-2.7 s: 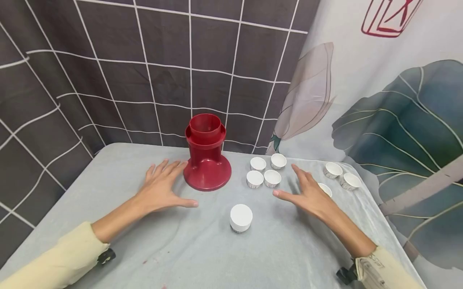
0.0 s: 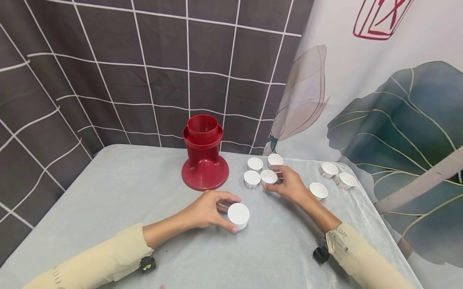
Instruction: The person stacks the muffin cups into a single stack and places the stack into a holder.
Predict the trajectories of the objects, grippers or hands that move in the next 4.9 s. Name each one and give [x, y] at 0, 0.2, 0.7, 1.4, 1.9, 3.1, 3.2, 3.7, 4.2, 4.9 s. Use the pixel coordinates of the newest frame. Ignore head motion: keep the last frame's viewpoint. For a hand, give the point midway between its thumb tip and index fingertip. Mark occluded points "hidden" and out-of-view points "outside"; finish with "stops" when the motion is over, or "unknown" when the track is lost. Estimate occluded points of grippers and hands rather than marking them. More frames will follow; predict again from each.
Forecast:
white paper muffin cup: [269, 178] [268, 178] [269, 177] [271, 176] [270, 175] [261, 182] [259, 182] [256, 184] [250, 190] [242, 203]
right hand: [271, 177] [270, 177] [271, 177] [273, 176] [273, 174] [263, 181] [261, 182] [258, 184] [253, 191] [244, 204]

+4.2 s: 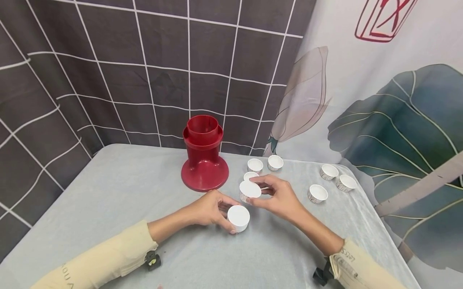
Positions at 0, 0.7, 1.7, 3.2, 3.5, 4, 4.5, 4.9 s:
white paper muffin cup: [250, 191] [241, 204] [239, 215] stops
right hand: [252, 192] [243, 205] [240, 218] [239, 221] [240, 222] [240, 221] [238, 218] [238, 217]

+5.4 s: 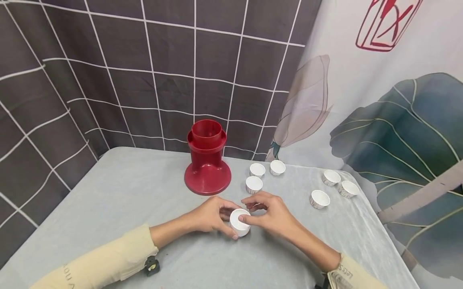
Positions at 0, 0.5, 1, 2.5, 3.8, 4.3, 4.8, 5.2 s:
right hand: [243, 212] [247, 205] [250, 200] [262, 186] [255, 185] [254, 185] [256, 188] [258, 189]

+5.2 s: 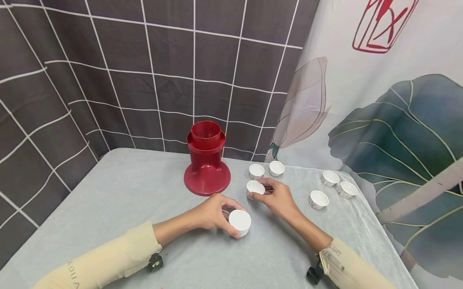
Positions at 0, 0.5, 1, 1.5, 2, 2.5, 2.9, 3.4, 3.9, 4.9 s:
white paper muffin cup: [255, 189] [255, 192] [253, 193] [249, 202] [242, 213] [241, 218] stops
right hand: [256, 189] [256, 192] [255, 193] [250, 203] [243, 214] [242, 219] stops

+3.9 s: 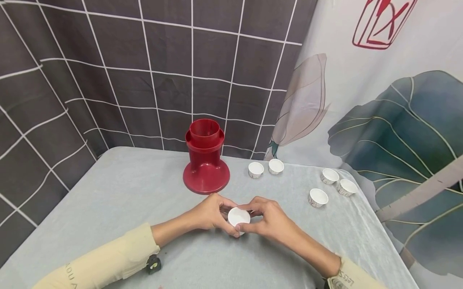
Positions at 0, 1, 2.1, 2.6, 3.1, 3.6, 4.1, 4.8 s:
white paper muffin cup: [346, 188] [346, 188] [346, 188] [346, 188] [346, 188] [347, 188] [347, 187] [350, 176]
right hand: [240, 220] [240, 220] [285, 179] [329, 162] [350, 171] [354, 184] [355, 188] [358, 178]

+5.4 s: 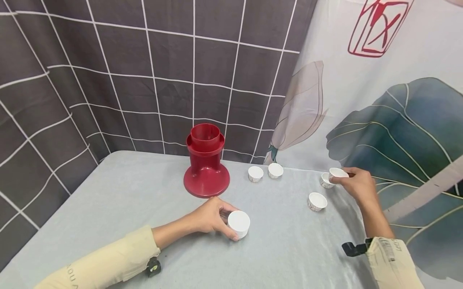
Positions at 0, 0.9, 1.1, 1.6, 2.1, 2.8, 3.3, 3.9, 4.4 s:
white paper muffin cup: [338, 175] [315, 171] [311, 171] [304, 172] [296, 173] [290, 176] [283, 179] [273, 185] [268, 188]
right hand: [345, 176] [318, 172] [313, 172] [305, 173] [297, 174] [290, 177] [283, 180] [275, 187] [269, 190]

